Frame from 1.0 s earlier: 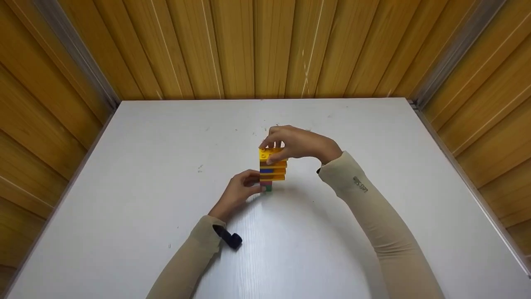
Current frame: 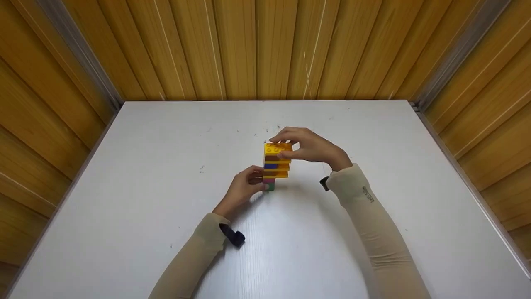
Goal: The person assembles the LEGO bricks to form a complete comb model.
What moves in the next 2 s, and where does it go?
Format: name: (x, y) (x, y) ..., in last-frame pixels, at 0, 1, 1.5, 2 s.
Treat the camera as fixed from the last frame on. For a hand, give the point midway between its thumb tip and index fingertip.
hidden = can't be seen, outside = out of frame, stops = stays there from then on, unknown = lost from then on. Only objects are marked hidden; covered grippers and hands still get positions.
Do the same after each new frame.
multicolored LEGO comb model: (275, 168) (279, 150) stops
left hand: (272, 181) (276, 167) stops
right hand: (278, 152) (294, 143) stops

